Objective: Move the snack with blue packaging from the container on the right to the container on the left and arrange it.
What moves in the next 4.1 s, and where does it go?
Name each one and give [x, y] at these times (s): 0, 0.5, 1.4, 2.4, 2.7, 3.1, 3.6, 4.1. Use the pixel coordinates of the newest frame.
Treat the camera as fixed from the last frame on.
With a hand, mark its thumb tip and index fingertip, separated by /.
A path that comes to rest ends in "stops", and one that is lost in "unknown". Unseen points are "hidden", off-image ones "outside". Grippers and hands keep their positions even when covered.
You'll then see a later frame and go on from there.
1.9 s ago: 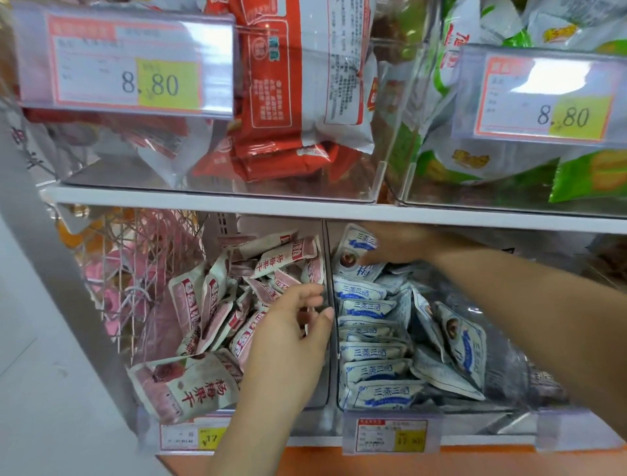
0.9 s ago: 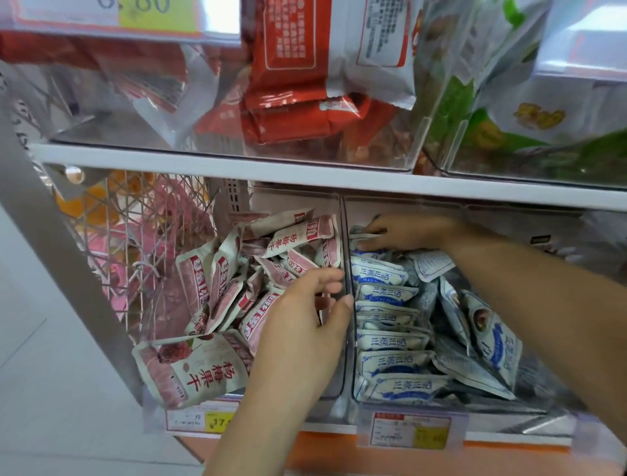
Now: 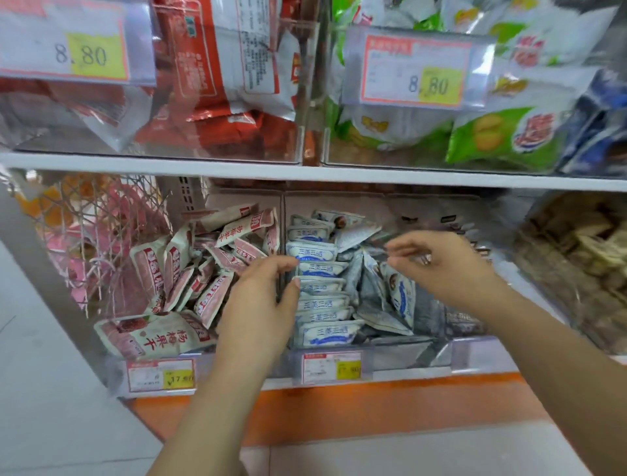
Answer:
blue and white plum snack packet: [382, 319] [382, 319] [403, 297] [500, 289] [511, 286] [510, 288] [544, 269] [540, 267]
blue and white plum snack packet: hidden hidden hidden hidden [388, 302] [385, 318] [376, 309] [392, 319]
left hand: [294, 278]/[300, 259] [375, 324]/[379, 301] [387, 274]/[382, 273] [372, 323]/[370, 325] [389, 277]/[385, 285] [390, 309]/[379, 319] [412, 286]/[398, 273] [411, 325]/[404, 305]
right hand: [383, 258]/[378, 250] [450, 321]/[439, 306] [459, 294]/[441, 278] [484, 270]/[484, 262] [492, 268]/[493, 259] [484, 268]/[489, 259] [502, 253]/[525, 239] [495, 255]/[516, 241]

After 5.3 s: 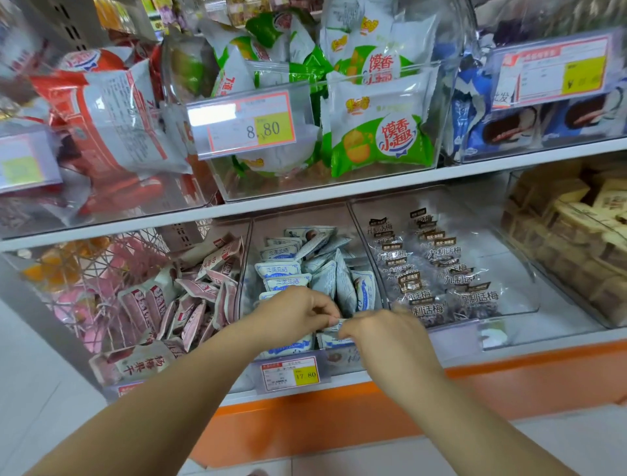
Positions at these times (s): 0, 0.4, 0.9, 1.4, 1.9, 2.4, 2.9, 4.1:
blue and white plum snack packet: [335, 332] [350, 335] [348, 323] stops
blue and white plum snack packet: hidden [327, 288] [344, 267] [349, 286] [405, 253] [442, 249] [404, 262] [441, 254]
blue and white plum snack packet: hidden hidden hidden hidden hidden [365, 305] [328, 267] [476, 220]
left hand: [336, 317]/[339, 324] [338, 337]/[343, 323] [358, 291]/[348, 299] [328, 244]/[328, 257] [356, 218]/[367, 226] [367, 294]/[363, 285] [329, 238]/[321, 244] [335, 297]/[327, 298]
right hand: [359, 346]/[331, 335] [388, 291]/[376, 288] [407, 268]/[396, 267] [357, 298]/[355, 251] [408, 249]/[406, 245] [446, 229]/[449, 238] [408, 248]/[407, 245] [447, 237]/[451, 245]

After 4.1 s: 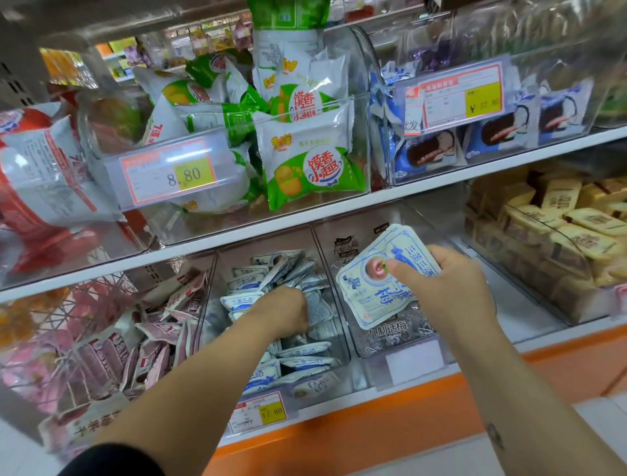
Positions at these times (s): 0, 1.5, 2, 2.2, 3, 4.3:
blue and white plum snack packet: [386, 276] [292, 342] [296, 362] [300, 358] [307, 307] [304, 333]
blue and white plum snack packet: [416, 238] [279, 402] hidden hidden hidden hidden
left hand: [303, 324]/[296, 325] [280, 379]/[242, 307] [276, 372]/[262, 300] [280, 367]/[263, 293] [213, 317]/[210, 295] [257, 302]/[272, 290]
right hand: [392, 257]/[397, 265] [299, 329]/[295, 323] [265, 390]/[288, 336] [270, 379]/[294, 328] [289, 315]/[271, 282] [279, 344]/[295, 306]

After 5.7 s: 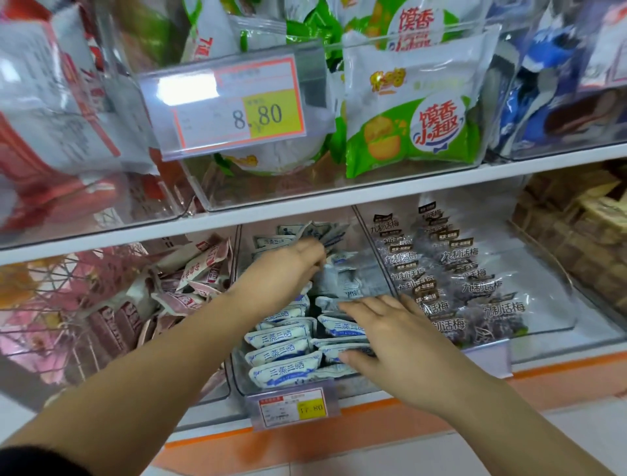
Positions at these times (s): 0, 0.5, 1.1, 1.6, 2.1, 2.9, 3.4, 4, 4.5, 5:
blue and white plum snack packet: [328, 280] [353, 249] [427, 263] [435, 260] [434, 260] [390, 309] [424, 257] [411, 313] [464, 260] [465, 266]
blue and white plum snack packet: hidden hidden hidden hidden [351, 294] [355, 258] [368, 293] [358, 275] [425, 221] [420, 225]
left hand: [319, 264]/[319, 262] [317, 262]/[323, 262] [359, 289]/[365, 280] [365, 283]/[362, 306] [352, 303]/[355, 294] [367, 238]/[374, 247] [345, 246]/[356, 253] [377, 251]/[375, 261] [359, 270]/[362, 269] [380, 308]/[345, 276]
right hand: [332, 344]/[328, 288] [400, 255]/[370, 260] [445, 255]/[448, 243] [457, 251]/[452, 237] [456, 251]/[456, 239] [397, 287]/[384, 267] [425, 263]/[455, 222] [382, 319]/[385, 270] [441, 251]/[437, 253] [441, 258]/[439, 246]

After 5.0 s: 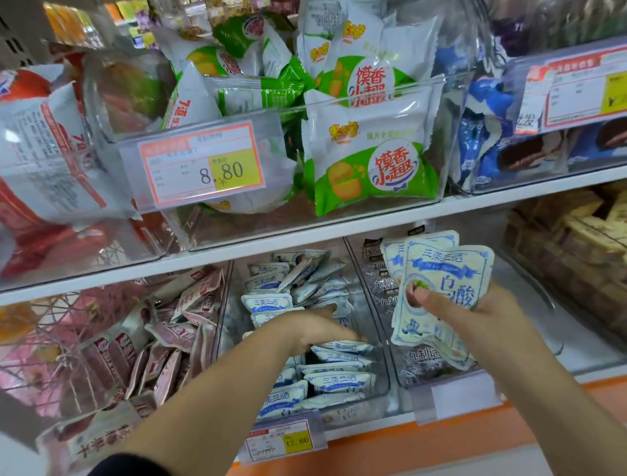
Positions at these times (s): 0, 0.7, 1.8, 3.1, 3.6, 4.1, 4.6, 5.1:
blue and white plum snack packet: [441, 294] [438, 298] [438, 296] [305, 312] [331, 320] [339, 334] stops
blue and white plum snack packet: [397, 255] [394, 255] [392, 256] [291, 305] [314, 307] [340, 321] stops
blue and white plum snack packet: hidden [354, 319] [335, 297] [285, 309] [305, 304] [331, 313] [332, 302] [334, 303]
left hand: [368, 335]/[336, 302] [357, 313]/[349, 309] [336, 294]/[320, 307] [309, 297]/[315, 291] [329, 320]/[330, 287] [351, 325]/[350, 302] [346, 311]/[345, 289] [320, 310]/[321, 309]
right hand: [417, 287]/[416, 275] [412, 289]/[410, 278] [406, 287]/[405, 279] [319, 322]/[316, 283] [366, 307]/[353, 293] [376, 330]/[366, 302] [372, 321]/[366, 295] [369, 325]/[362, 296]

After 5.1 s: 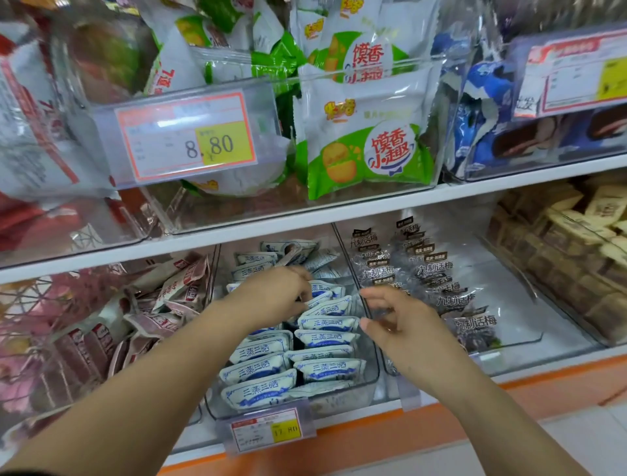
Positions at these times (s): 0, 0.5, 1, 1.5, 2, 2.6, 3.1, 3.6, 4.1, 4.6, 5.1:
blue and white plum snack packet: [289, 257] [289, 257] [298, 256] [314, 282] [400, 282] [393, 282] [355, 336] [420, 274] [424, 270] [418, 271] [378, 321]
blue and white plum snack packet: hidden hidden hidden hidden [311, 250] [293, 268] [316, 274] [382, 249] [383, 248] [377, 257] [327, 298]
blue and white plum snack packet: hidden hidden hidden hidden hidden hidden [292, 254] [294, 251] [304, 252] [292, 252] [303, 318]
left hand: [309, 300]/[309, 299] [323, 294]/[322, 300] [293, 268]/[288, 246] [293, 291]/[305, 268] [322, 255]/[312, 242] [267, 257]/[260, 286] [309, 269]/[329, 294] [302, 268]/[304, 263] [322, 264]/[294, 279] [278, 235]/[278, 252] [304, 300]/[319, 325]
right hand: [359, 313]/[352, 285] [357, 316]/[350, 284] [354, 313]/[348, 283] [339, 311]/[340, 251] [386, 279]/[395, 280] [383, 281]/[382, 275] [342, 332]/[331, 311] [413, 262]/[412, 269] [418, 261]/[414, 264] [412, 262]/[405, 260] [372, 321]/[349, 302]

